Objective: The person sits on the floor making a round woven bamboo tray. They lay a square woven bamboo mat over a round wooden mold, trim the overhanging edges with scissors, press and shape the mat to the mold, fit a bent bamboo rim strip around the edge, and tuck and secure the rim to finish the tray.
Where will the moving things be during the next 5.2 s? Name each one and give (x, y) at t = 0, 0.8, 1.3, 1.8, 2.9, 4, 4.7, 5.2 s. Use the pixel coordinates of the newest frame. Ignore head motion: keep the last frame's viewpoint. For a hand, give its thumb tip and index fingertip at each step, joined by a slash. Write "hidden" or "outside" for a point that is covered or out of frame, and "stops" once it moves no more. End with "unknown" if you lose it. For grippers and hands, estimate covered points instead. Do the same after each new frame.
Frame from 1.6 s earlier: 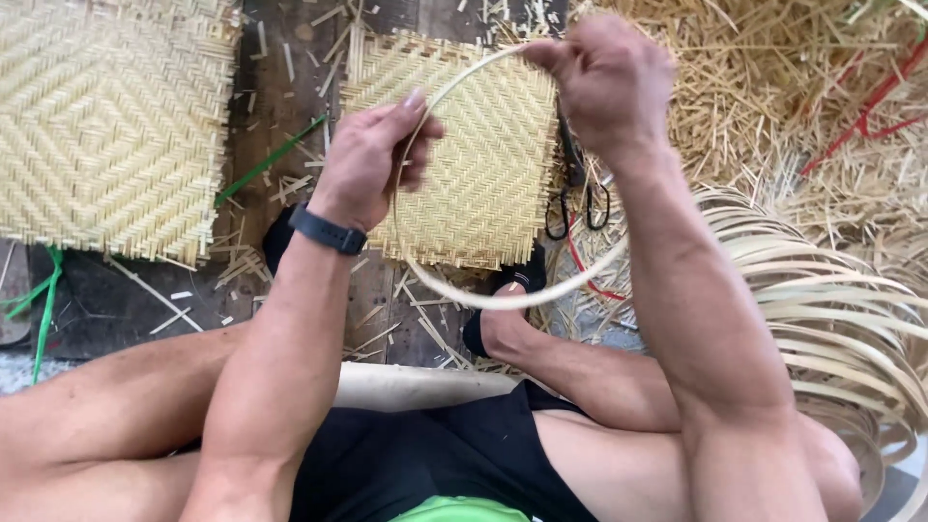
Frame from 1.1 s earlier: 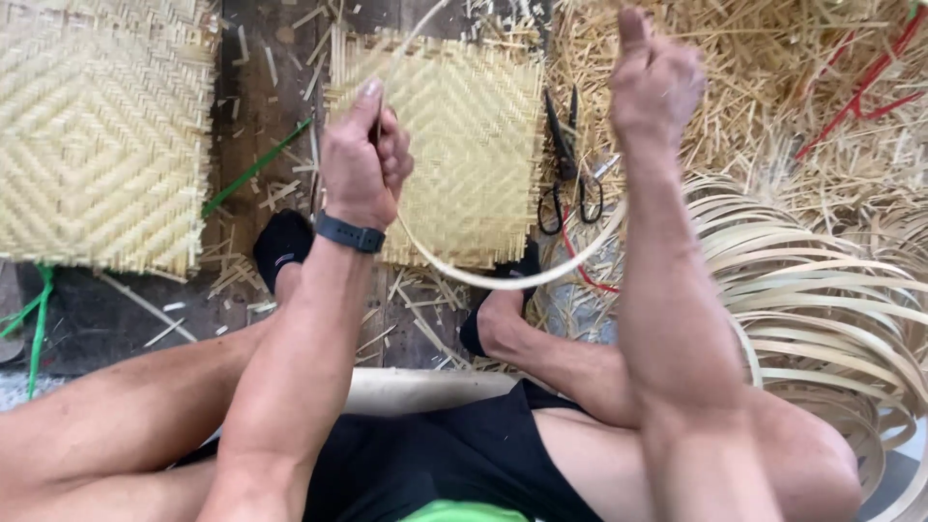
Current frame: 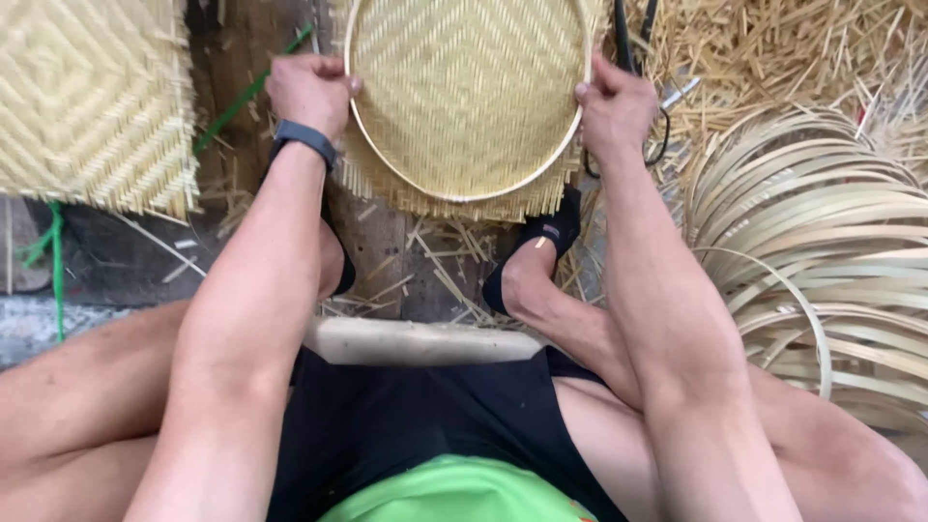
bamboo rim hoop: (468, 75) (466, 84) (455, 95) (479, 72) (465, 122) (481, 18) (467, 127) (462, 142)
woven bamboo mat: (467, 84) (467, 84) (467, 84) (484, 28) (481, 85) (488, 2) (476, 100) (480, 112)
large black scissors: (634, 75) (634, 75) (634, 75) (634, 75) (634, 75) hidden (614, 101) (599, 139)
left hand: (348, 84)/(339, 69) (353, 96)/(347, 90) (348, 75)/(332, 61) unknown
right hand: (580, 91)/(590, 56) (578, 95)/(583, 82) (555, 101)/(567, 81) (427, 188)/(433, 133) (545, 65)/(547, 95) (678, 16)/(607, 34) (606, 84)/(613, 83) (631, 191)/(649, 180)

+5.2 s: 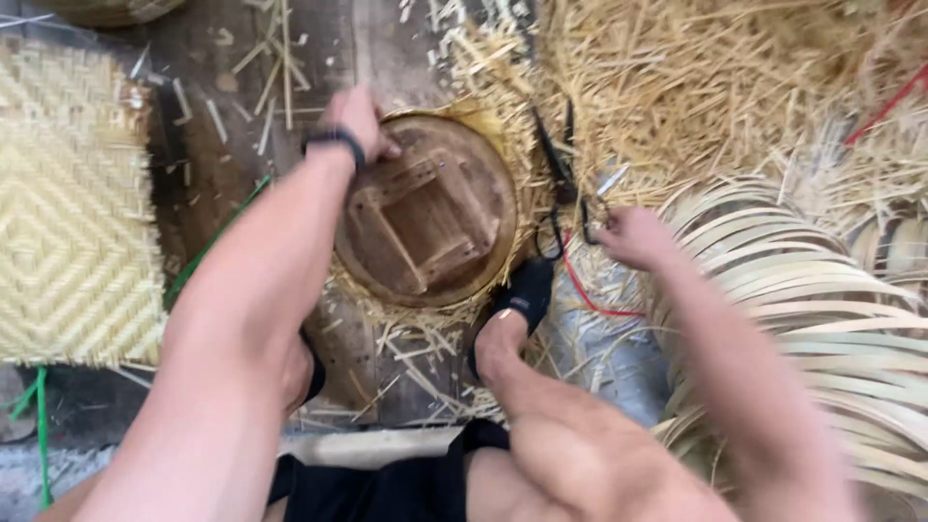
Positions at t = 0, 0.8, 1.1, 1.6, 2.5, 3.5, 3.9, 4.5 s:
bamboo rim hoop: (425, 209) (394, 198) (405, 198) (419, 202) (424, 209) (421, 220) (418, 226) (417, 218)
woven bamboo mat: (425, 209) (394, 198) (405, 198) (419, 202) (424, 212) (421, 220) (418, 226) (417, 218)
round wooden mold: (426, 210) (395, 198) (406, 198) (419, 203) (424, 210) (421, 220) (418, 226) (417, 218)
large black scissors: (566, 186) (586, 201) (527, 185) (523, 171) (522, 160) (528, 171) (518, 171) (512, 158)
left hand: (403, 148)/(382, 107) (455, 183)/(351, 151) (478, 192)/(371, 158) (484, 217)/(407, 152) (467, 267)/(462, 170) (488, 250)/(436, 163) (467, 283)/(466, 185) (505, 211)/(425, 185)
right hand: (602, 235)/(621, 220) (575, 223)/(602, 232) (538, 213)/(571, 208) (557, 196)/(571, 192) (561, 183)/(577, 177) (561, 195)/(577, 200) (552, 198)/(570, 191) (550, 192)/(566, 175)

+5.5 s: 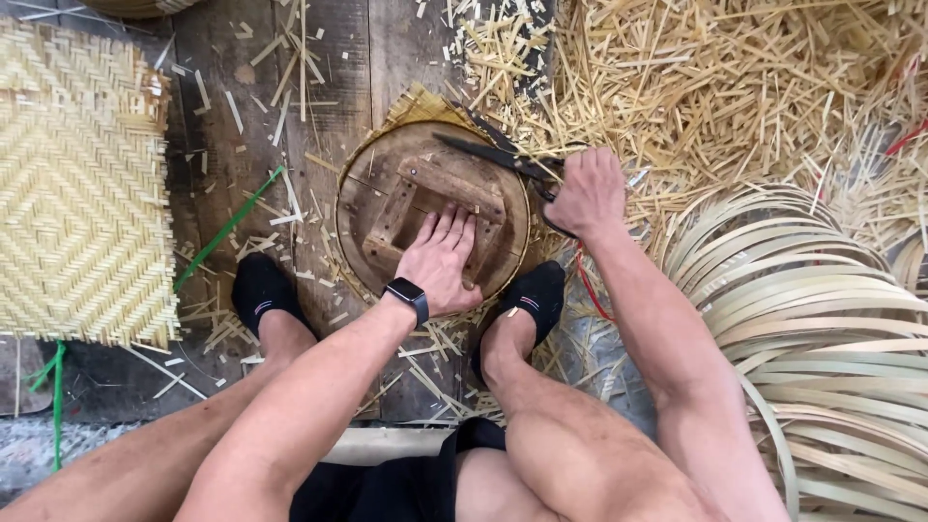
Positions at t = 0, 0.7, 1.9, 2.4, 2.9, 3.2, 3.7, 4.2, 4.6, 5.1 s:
bamboo rim hoop: (432, 218) (433, 209) (431, 216) (434, 217) (440, 216) (436, 212) (432, 208) (436, 196) (438, 162) (422, 145)
woven bamboo mat: (432, 215) (433, 209) (431, 216) (434, 217) (440, 216) (436, 212) (432, 208) (436, 196) (438, 162) (422, 145)
round wooden mold: (432, 218) (431, 211) (429, 217) (434, 218) (455, 212) (452, 207) (436, 206) (427, 203) (427, 169) (414, 151)
large black scissors: (522, 164) (558, 173) (565, 185) (597, 153) (631, 132) stops
left hand: (475, 287)/(467, 213) (437, 299)/(462, 228) (458, 285)/(485, 205) (461, 284)/(490, 206) (516, 138)/(496, 136) (512, 136)/(493, 129) (381, 138)/(370, 129) (349, 216)/(344, 217) (398, 249)/(386, 249) (374, 211)/(342, 206)
right hand: (567, 194)/(582, 183) (592, 190)/(604, 200) (587, 206)/(612, 208) (610, 182)/(631, 193) (531, 216)/(536, 221) (533, 212)/(533, 218) (520, 228)/(524, 223) (522, 224)/(531, 217) (519, 213)/(523, 211) (481, 147)/(484, 130)

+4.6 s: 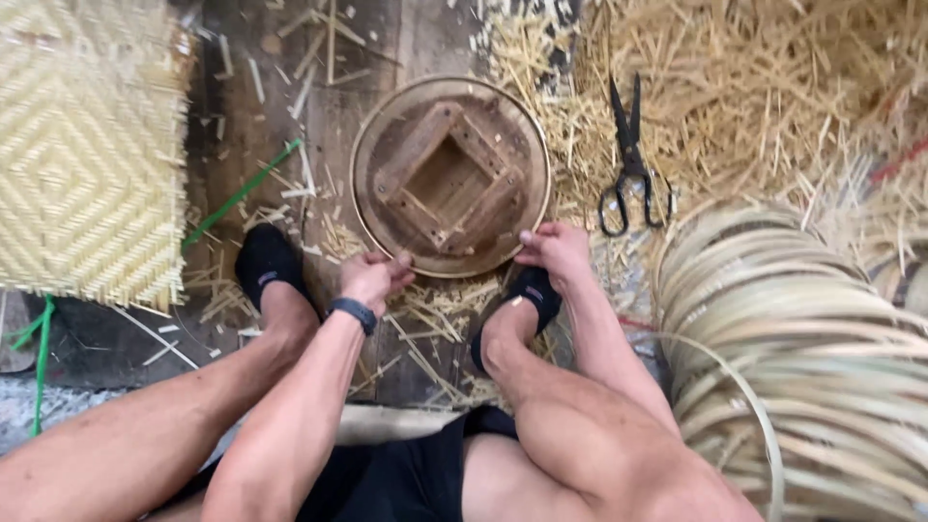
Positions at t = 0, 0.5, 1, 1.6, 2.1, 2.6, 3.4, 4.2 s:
bamboo rim hoop: (451, 177) (448, 156) (399, 92) outside hidden hidden hidden hidden
woven bamboo mat: (451, 177) (448, 156) (399, 92) outside hidden hidden hidden hidden
round wooden mold: (451, 178) (457, 156) (541, 237) (559, 244) (509, 132) (463, 186) hidden hidden
woven bamboo mat: (80, 152) (80, 152) (80, 152) (80, 152) (93, 123) (332, 134) (445, 155) (445, 158)
left hand: (404, 257)/(392, 256) (393, 215)/(361, 208) (305, 95)/(311, 88) (408, 53)/(417, 54) (238, 174)/(168, 133) (328, 190)/(349, 154) (353, 172)/(335, 165) (356, 178)/(337, 165)
right hand: (524, 232)/(528, 230) (508, 162)/(507, 148) (619, 258)/(576, 211) (624, 263)/(571, 249) (596, 189)/(540, 185) (501, 255)/(495, 271) (494, 186)/(542, 143) (453, 225)/(456, 173)

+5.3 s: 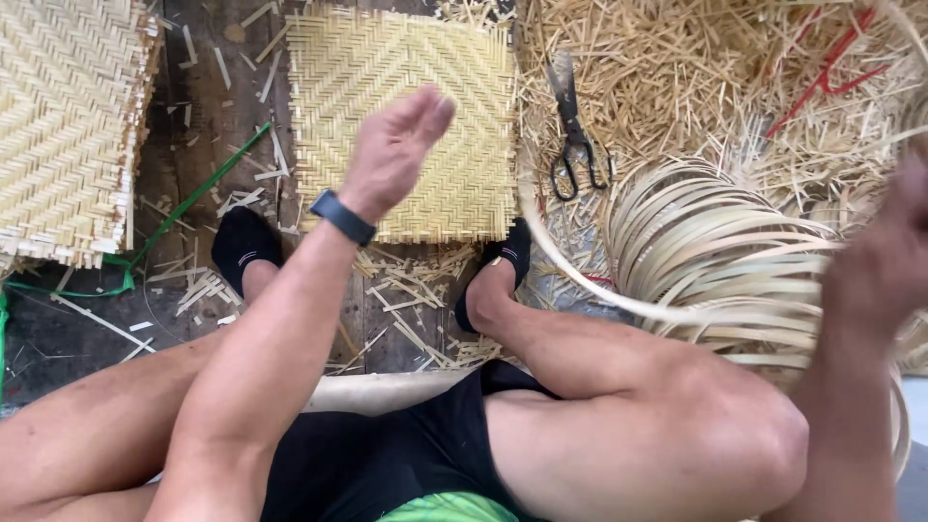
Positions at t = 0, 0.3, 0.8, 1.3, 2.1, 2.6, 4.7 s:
woven bamboo mat: (403, 125) (403, 125) (403, 125) (403, 125) (403, 125) (403, 125) (425, 84)
bamboo rim hoop: (718, 152) (569, 106) (488, 159) (478, 77) (423, 90) (420, 110) (422, 113)
left hand: (452, 106)/(442, 112) (392, 72)/(430, 87) (353, 76)/(349, 125) (394, 129)/(405, 130) (266, 109)/(300, 128) (256, 100)/(284, 91) unknown
right hand: (899, 193)/(870, 191) (744, 40)/(701, 60) (611, 32)/(613, 91) (629, 77)/(594, 83) (578, 102)/(540, 112) (564, 99)/(542, 101) (371, 226)/(370, 164)

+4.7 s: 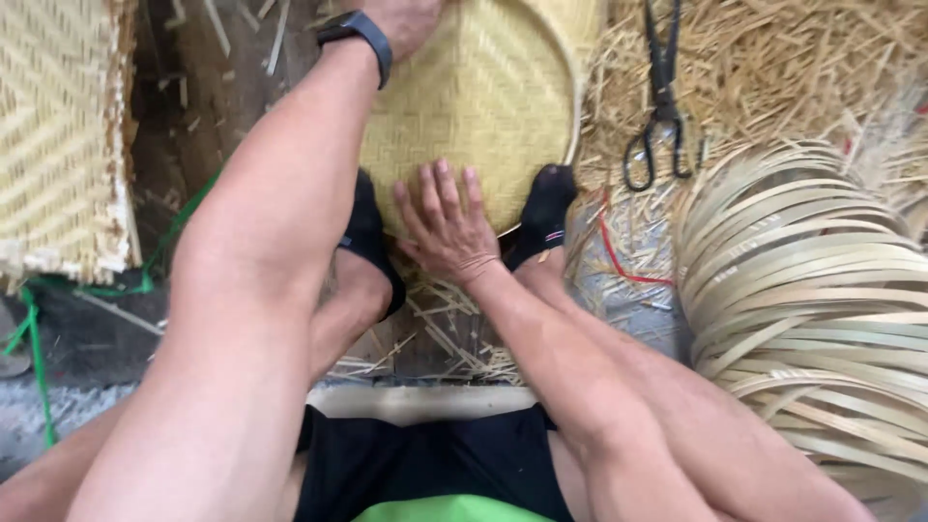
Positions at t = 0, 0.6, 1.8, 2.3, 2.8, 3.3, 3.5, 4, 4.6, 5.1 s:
round wooden mold: hidden hidden (481, 113) (449, 168) (461, 159) (462, 170) (456, 174) (448, 172) (454, 163) (456, 173)
large black scissors: (664, 109) (664, 109) (664, 109) (664, 109) (667, 140) (655, 134) (651, 149) (572, 217) (596, 179) (625, 164)
woven bamboo mat: (464, 113) (451, 140) (493, 152) (455, 174) (478, 171) (501, 146) (495, 154) (478, 170) (486, 158) (495, 165)
bamboo rim hoop: (461, 113) (446, 165) (480, 117) (449, 171) (461, 162) (462, 170) (456, 174) (448, 172) (454, 163) (456, 173)
right hand: (399, 241)/(397, 180) (497, 48)/(488, 60) (631, 92)/(600, 72) (531, 166)/(542, 157) (630, 170)/(646, 140) (614, 198)/(667, 183) (619, 196)/(640, 191) (548, 243)/(581, 249) (598, 206)/(610, 220) (623, 192)/(641, 192)

